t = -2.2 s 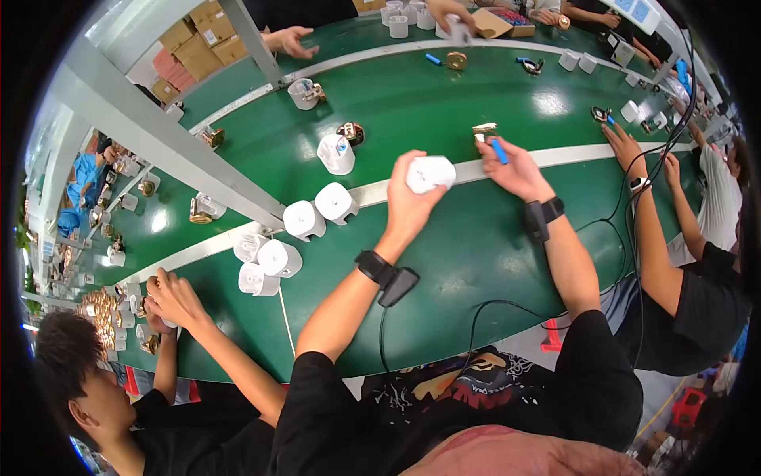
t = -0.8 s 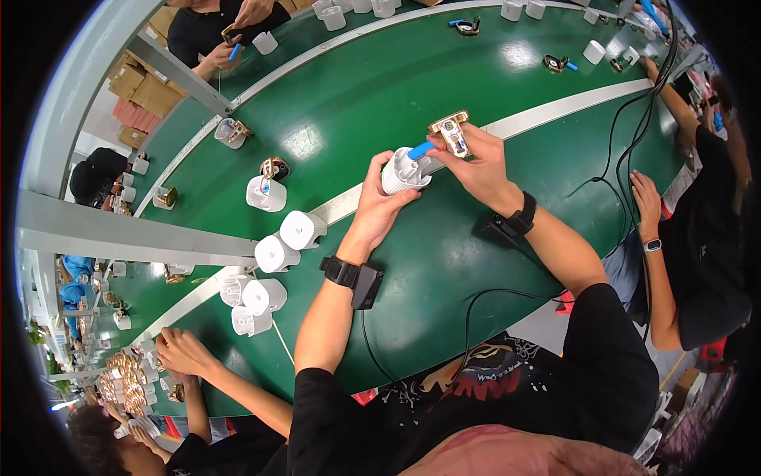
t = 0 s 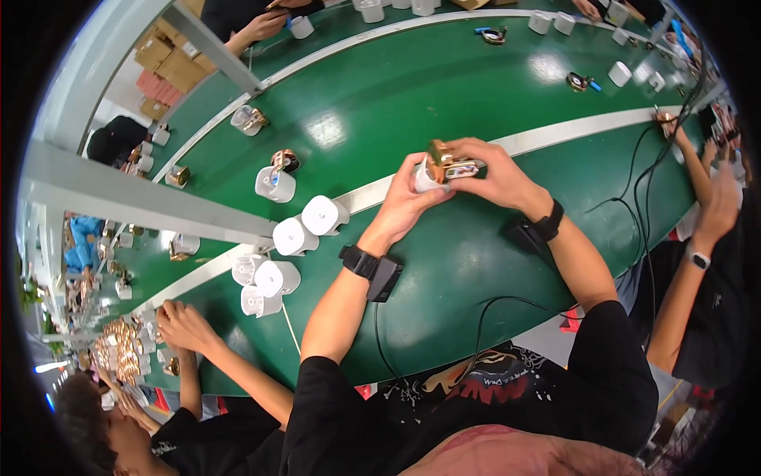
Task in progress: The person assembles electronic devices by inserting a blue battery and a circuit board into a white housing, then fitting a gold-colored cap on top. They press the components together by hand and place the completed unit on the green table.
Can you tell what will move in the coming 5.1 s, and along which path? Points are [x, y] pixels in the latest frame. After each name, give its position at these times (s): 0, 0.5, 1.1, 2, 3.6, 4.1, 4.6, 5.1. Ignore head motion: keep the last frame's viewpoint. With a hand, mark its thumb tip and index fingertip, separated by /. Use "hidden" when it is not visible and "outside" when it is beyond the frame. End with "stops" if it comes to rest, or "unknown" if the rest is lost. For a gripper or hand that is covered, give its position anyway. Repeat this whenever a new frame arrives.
white plastic housing: [428, 176] [426, 181] [396, 144] [331, 157] stops
gold cap with circuit board and blue battery: [449, 164] [436, 159] [412, 124] [345, 135] stops
gold cap with circuit board and blue battery: [579, 82] [579, 82] [579, 82] [563, 89] [492, 103] [478, 100] [477, 106] [484, 107]
left hand: [444, 188]/[436, 154] [446, 181]/[440, 157] [430, 179]/[415, 149] [438, 193]/[437, 185] [426, 186]/[425, 177] stops
right hand: [452, 188]/[449, 160] [446, 190]/[444, 149] [441, 174]/[430, 129] [576, 96]/[575, 74] [483, 107]/[475, 100] [469, 120]/[468, 118] [469, 124]/[469, 123] [481, 114]/[479, 111]

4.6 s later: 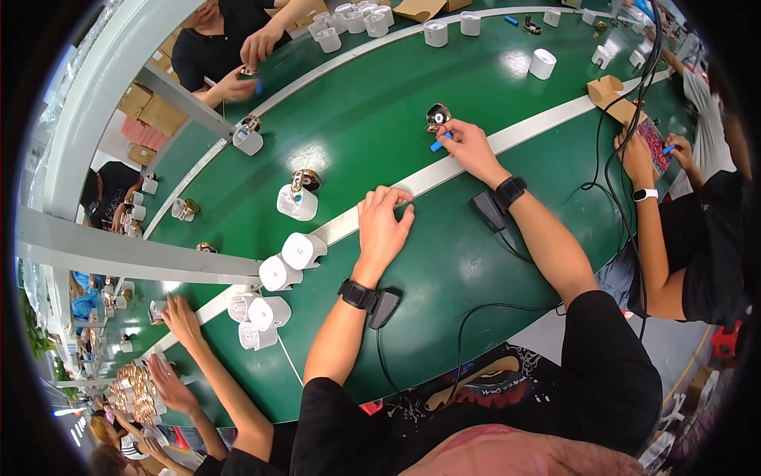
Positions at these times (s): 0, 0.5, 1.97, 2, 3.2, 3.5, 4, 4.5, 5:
gold cap with circuit board and blue battery: [439, 120] [442, 121] [402, 175] [400, 176] [333, 204] [303, 204] [246, 261] stops
white plastic housing: [303, 250] [303, 250] [373, 207] [372, 208] [318, 204] [291, 209] [256, 241] [231, 273] [231, 273]
left hand: [409, 209]/[407, 200] [409, 209]/[407, 201] [402, 211]/[370, 182] [402, 211]/[370, 182] [362, 190]/[318, 179] [337, 191]/[295, 186] [341, 201]/[299, 192] [351, 201]/[323, 188] [386, 203]/[382, 196]
right hand: [440, 137]/[441, 136] [451, 125]/[449, 123] [409, 172]/[407, 161] [408, 173]/[408, 161] [416, 205]/[399, 188] [466, 132]/[463, 121] [531, 102]/[540, 86] [512, 118]/[509, 100] [510, 119]/[506, 107]

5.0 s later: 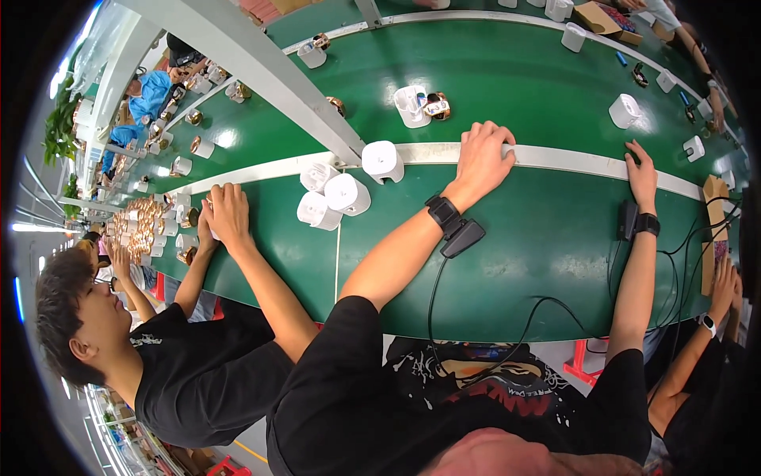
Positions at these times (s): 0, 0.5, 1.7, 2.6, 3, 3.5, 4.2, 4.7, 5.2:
white plastic housing: [624, 111] [624, 111] [618, 118] [533, 140] [530, 163] [555, 159] stops
left hand: [510, 152]/[509, 144] [509, 154]/[510, 145] [511, 156]/[512, 138] [529, 175]/[528, 126] [537, 174]/[530, 119] [532, 179]/[535, 134] [528, 183]/[532, 130] [527, 186]/[528, 143] [526, 186]/[525, 144]
right hand: [629, 154]/[630, 142] [631, 155]/[631, 146] [591, 127]/[599, 122] [538, 174]/[540, 148] [538, 173]/[539, 144] [534, 179]/[541, 142] [531, 181]/[533, 147] [538, 180]/[533, 150] [538, 178]/[534, 153]

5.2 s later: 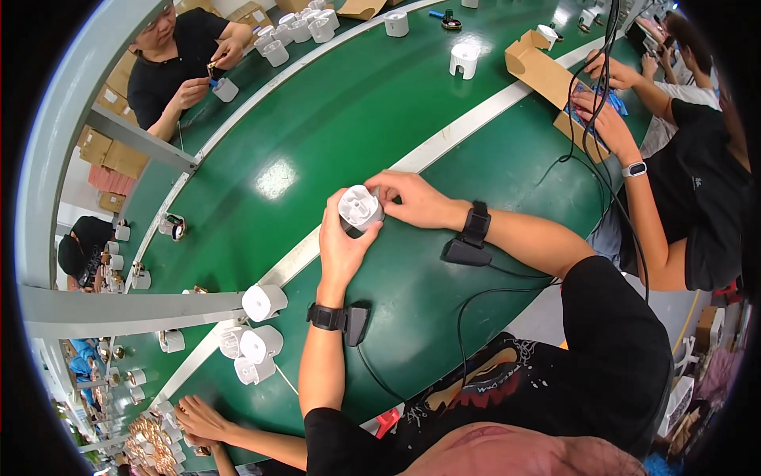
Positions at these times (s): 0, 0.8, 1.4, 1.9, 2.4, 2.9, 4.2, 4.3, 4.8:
white plastic housing: [360, 208] [365, 203] [407, 243] [368, 212] [370, 208] [374, 210] [379, 213] [383, 212] [385, 204]
white plastic housing: [464, 59] [399, 122] [304, 262] stops
left hand: [379, 223]/[351, 191] [383, 217]/[353, 184] [408, 255]/[386, 227] [386, 223]/[352, 200] [386, 218]/[353, 194] [391, 222]/[359, 197] [393, 231]/[362, 200] [396, 230]/[365, 199] [394, 224]/[361, 197]
right hand: [385, 207]/[365, 190] [413, 117]/[421, 94] [376, 233]/[343, 211] [385, 165]/[375, 162] [464, 445]/[455, 448] [486, 465]/[471, 470] [396, 200]/[390, 196] [402, 197]/[396, 193] [402, 195]/[398, 191]

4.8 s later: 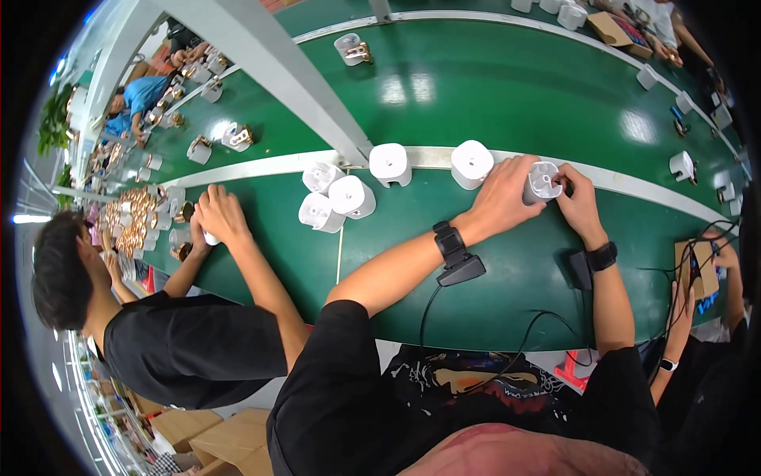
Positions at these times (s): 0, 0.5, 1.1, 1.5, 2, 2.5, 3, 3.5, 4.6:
white plastic housing: [542, 182] [546, 183] [547, 182] [547, 182] [549, 183] [542, 185] [516, 171] [509, 167] hidden
white plastic housing: [681, 165] [681, 165] [681, 165] [681, 165] [681, 165] [681, 165] [681, 165] [681, 165] [641, 150]
left hand: [541, 203]/[538, 161] [542, 207]/[538, 164] [543, 206]/[538, 162] [543, 205]/[538, 161] [544, 207]/[540, 163] [539, 206]/[537, 165] [526, 195]/[519, 153] [519, 187]/[500, 139] unknown
right hand: [554, 187]/[554, 182] [557, 188]/[558, 184] [558, 187]/[559, 182] [558, 185]/[559, 180] [559, 186]/[560, 181] [552, 188]/[554, 182] [544, 187]/[545, 182] [619, 163]/[624, 157] [632, 162]/[644, 158]

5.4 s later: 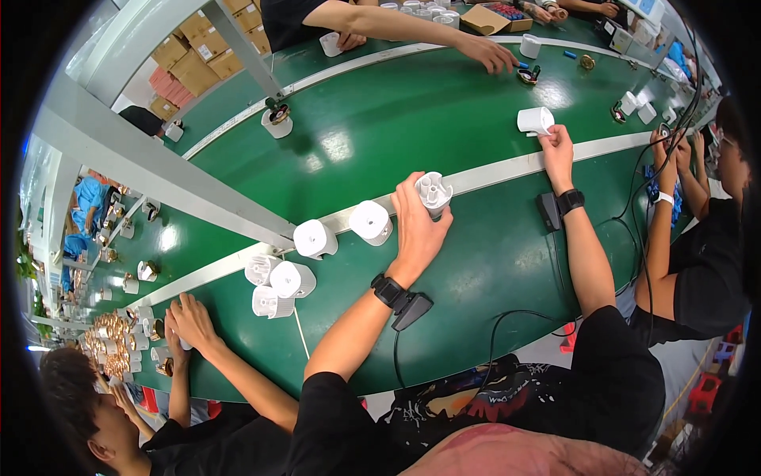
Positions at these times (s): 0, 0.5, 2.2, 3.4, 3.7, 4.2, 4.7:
white plastic housing: [535, 120] [531, 121] [516, 120] [492, 128] [484, 130] [476, 141] [451, 143]
right hand: [540, 134]/[545, 130] [533, 135]/[540, 134] [522, 135]/[525, 139] [504, 158]/[494, 131] [503, 150]/[495, 127] [496, 155]/[494, 131] [489, 168]/[479, 139]

